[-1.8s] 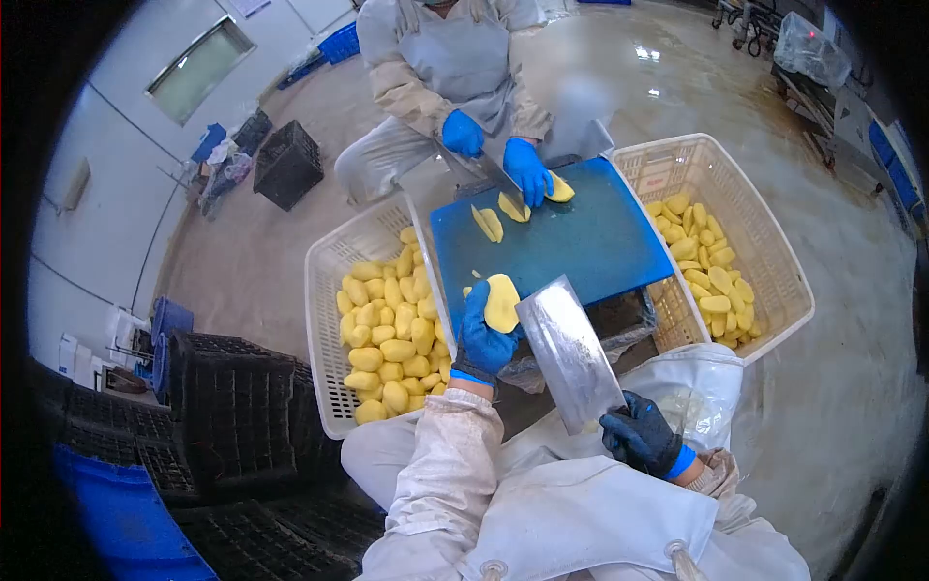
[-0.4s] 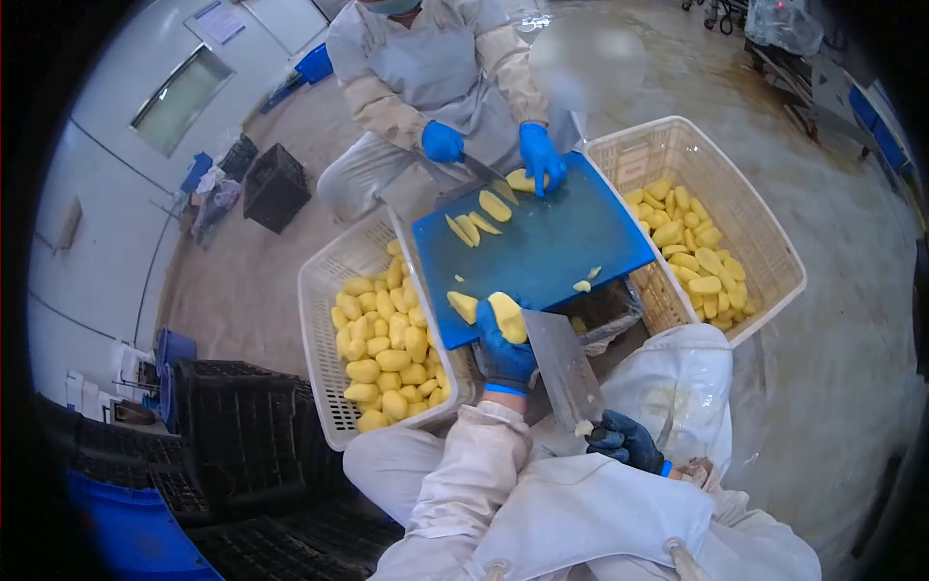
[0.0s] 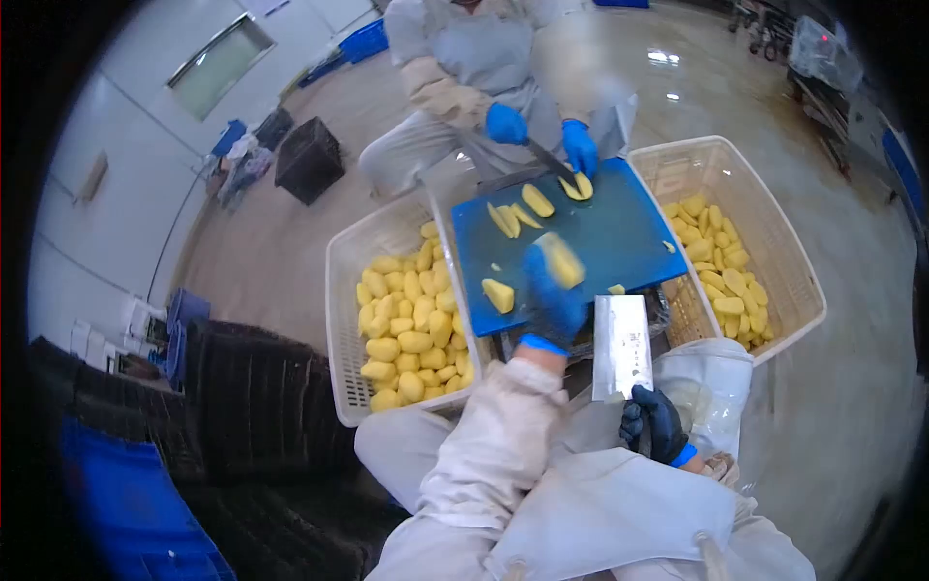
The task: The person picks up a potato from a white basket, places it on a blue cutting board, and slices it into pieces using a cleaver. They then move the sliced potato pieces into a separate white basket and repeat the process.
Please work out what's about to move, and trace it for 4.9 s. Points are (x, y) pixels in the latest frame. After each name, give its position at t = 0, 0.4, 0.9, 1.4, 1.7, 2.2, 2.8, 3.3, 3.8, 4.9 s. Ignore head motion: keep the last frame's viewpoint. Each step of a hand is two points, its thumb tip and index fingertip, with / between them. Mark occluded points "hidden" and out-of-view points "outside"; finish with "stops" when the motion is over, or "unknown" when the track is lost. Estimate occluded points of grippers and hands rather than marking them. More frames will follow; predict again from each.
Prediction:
steel cleaver: (621, 349) (618, 345) (580, 349) (547, 368) (546, 370) (565, 360) (584, 347) (584, 347) (569, 330) (524, 298)
peeled potato half: (498, 295) (510, 298) (489, 307) (477, 313) (480, 311) (485, 301) (490, 290) (743, 241) hidden hidden
left hand: (593, 272)/(571, 243) (515, 291)/(522, 268) (457, 290)/(487, 278) (447, 288)/(479, 277) (460, 291)/(482, 282) (503, 293)/(498, 292) (456, 263)/(490, 252) (549, 260)/(547, 236) (457, 378)/(458, 367) (488, 279)/(484, 280)
right hand: (636, 391)/(635, 394) (632, 388)/(629, 392) (610, 409)/(607, 406) (588, 431)/(585, 431) (587, 431)/(587, 442) (598, 419)/(597, 416) (606, 406)/(602, 399) (607, 403)/(608, 402) (597, 379)/(595, 376) (546, 359)/(553, 353)

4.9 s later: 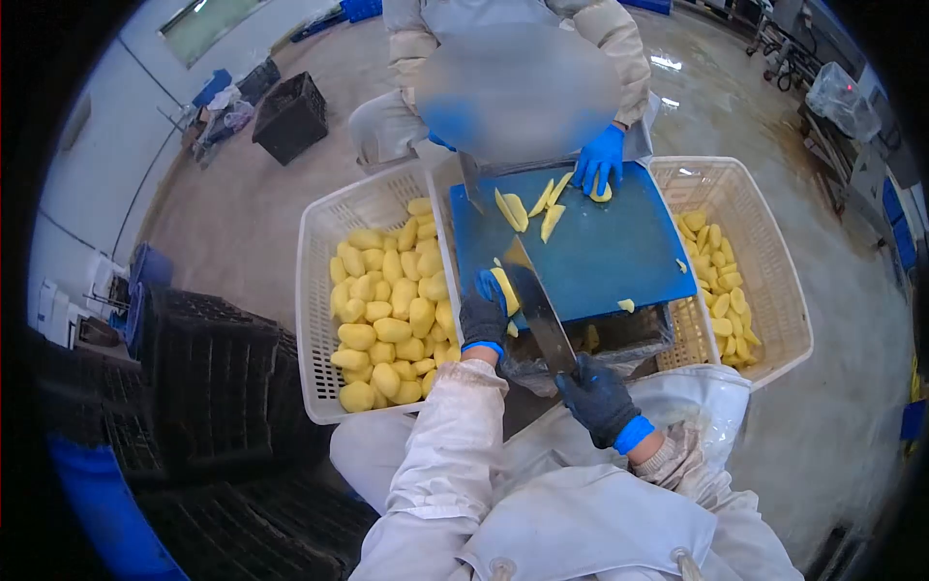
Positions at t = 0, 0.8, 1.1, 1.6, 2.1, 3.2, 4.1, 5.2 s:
steel cleaver: (540, 308) (487, 279) (556, 337) (560, 331) (556, 296) (563, 339) (567, 340) (568, 306)
peeled potato: (502, 290) (482, 283) (481, 286) (516, 262) (703, 224) hidden hidden hidden
peeled potato half: hidden (535, 270) (512, 285) (533, 279) hidden hidden hidden hidden
left hand: (493, 278)/(485, 276) (492, 287)/(474, 273) (480, 296)/(475, 279) (553, 290)/(527, 256) (662, 223)/(669, 192) (375, 385)/(360, 378) (446, 372)/(423, 346) (502, 283)/(482, 263)
right hand: (560, 380)/(565, 372) (507, 340)/(521, 333) (573, 405)/(574, 398) (570, 377)/(568, 383) (575, 402)/(577, 397) (578, 393)/(581, 394) (583, 398)/(584, 398) (581, 378)/(582, 373)

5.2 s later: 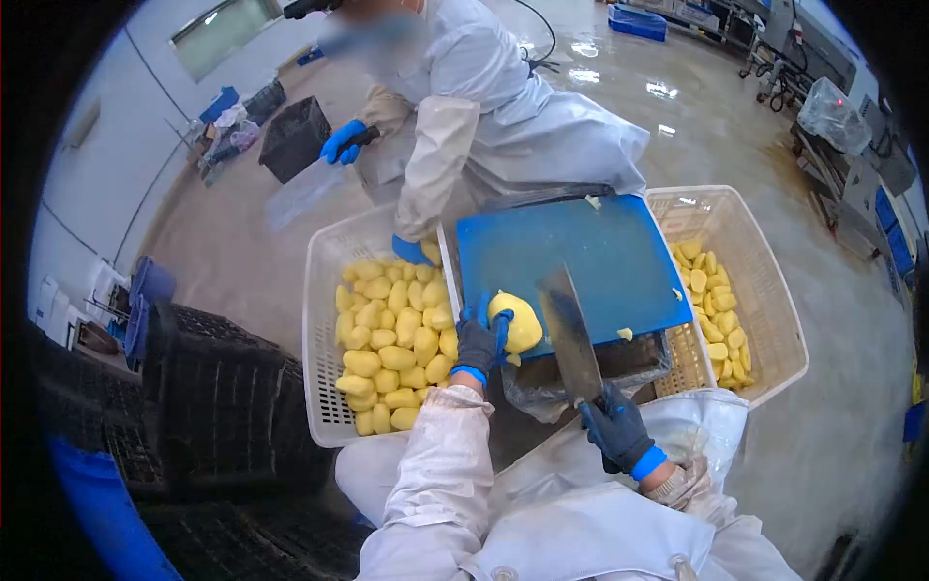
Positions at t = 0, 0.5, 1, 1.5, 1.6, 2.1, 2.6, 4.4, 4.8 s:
steel cleaver: (570, 336) (531, 332) (492, 296) (537, 341) (556, 359) (561, 368) (533, 348) (527, 390) (520, 403)
large peeled potato: (515, 322) (508, 325) (501, 321) (495, 342) (495, 344) (493, 337) (494, 336) (475, 340) (479, 347)
left hand: (506, 314)/(487, 295) (498, 312)/(487, 299) (499, 321)/(484, 305) (496, 352)/(474, 324) (496, 353)/(475, 324) (494, 354)/(475, 322) (483, 348)/(472, 323) (447, 328)/(467, 309) (437, 334)/(481, 323)
right hand: (583, 404)/(584, 398) (559, 398)/(565, 381) (517, 353)/(529, 340) (559, 408)/(566, 394) (576, 424)/(582, 412) (588, 434)/(594, 423) (569, 408)/(577, 393) (599, 455)/(596, 433) (591, 463)/(589, 442)

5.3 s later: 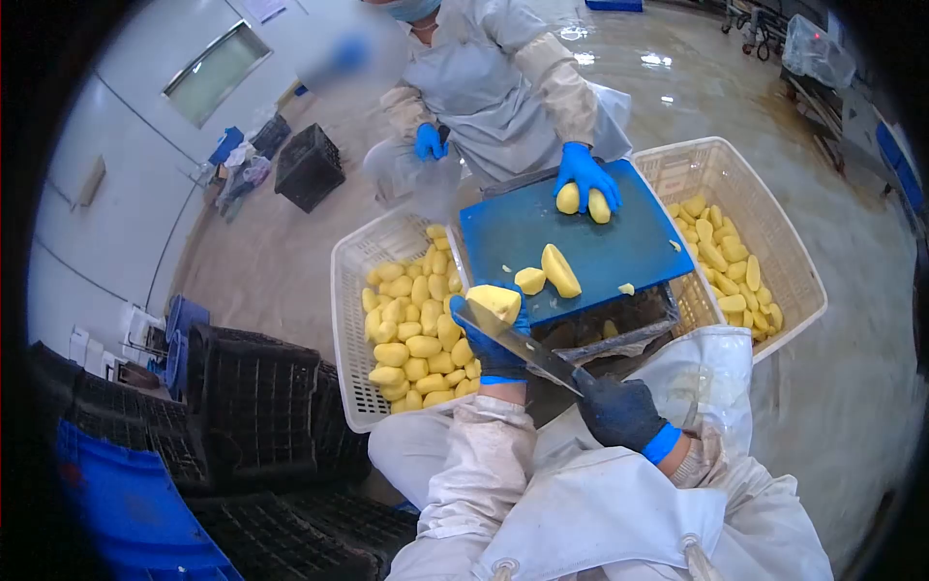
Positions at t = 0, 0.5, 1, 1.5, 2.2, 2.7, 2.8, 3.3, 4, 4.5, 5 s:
steel cleaver: (515, 344) (558, 334) (588, 335) (598, 332) (650, 324) (645, 318) (640, 321) (638, 320) (579, 303) (549, 287) (575, 309)
large peeled potato: (493, 305) (497, 310) (524, 304) (549, 311) (568, 297) hidden hidden hidden hidden hidden hidden
large potato half with dark spot: (560, 270) (560, 270) (560, 270) (560, 270) (560, 270) (560, 270) (560, 270) (574, 265) (533, 292) (531, 297) (519, 316)
left hand: (465, 299)/(488, 294) (480, 295)/(500, 295) (520, 293)/(529, 277) (541, 282)/(538, 270) (582, 277)/(572, 263) (548, 285)/(529, 258) (538, 287)/(519, 269) (583, 242)/(538, 223) (526, 305)/(515, 286) (531, 303)/(521, 284) (517, 320)/(513, 299)
right hand: (585, 400)/(581, 376) (600, 401)/(604, 382) (620, 399)/(618, 389) (626, 391)/(625, 390) (652, 377)/(652, 376) (650, 367)/(648, 368) (645, 366)/(643, 367) (641, 366)/(642, 367) (607, 363)/(611, 350) (582, 337)/(589, 332) (611, 370)/(615, 362)

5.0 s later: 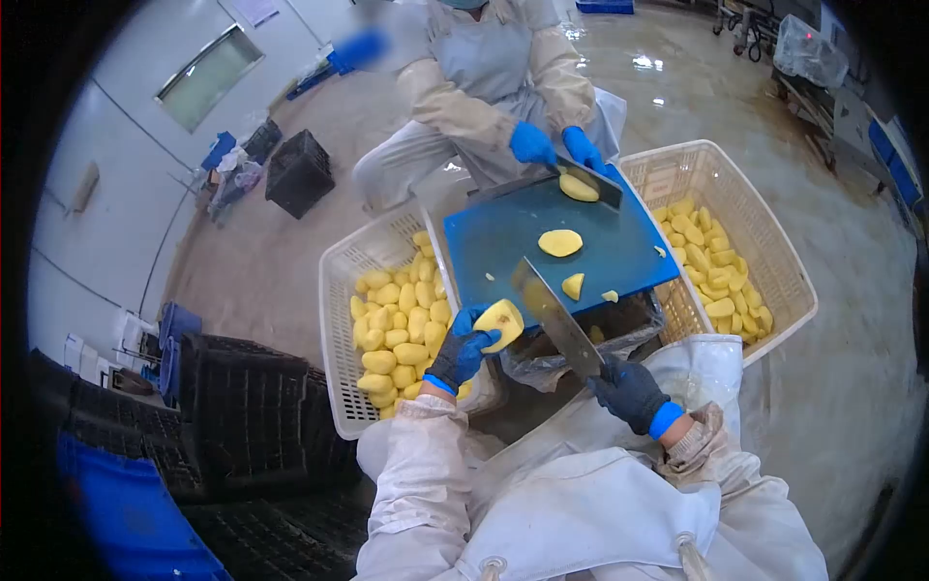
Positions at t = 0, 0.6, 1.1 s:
steel cleaver: (555, 318) (524, 373) (518, 376)
large potato half with dark spot: (499, 325) (459, 323) (470, 323)
left hand: (497, 329)/(494, 308) (427, 306)/(450, 292) (432, 320)/(465, 306)
right hand: (591, 379)/(596, 370) (579, 425)/(577, 400) (585, 424)/(578, 398)

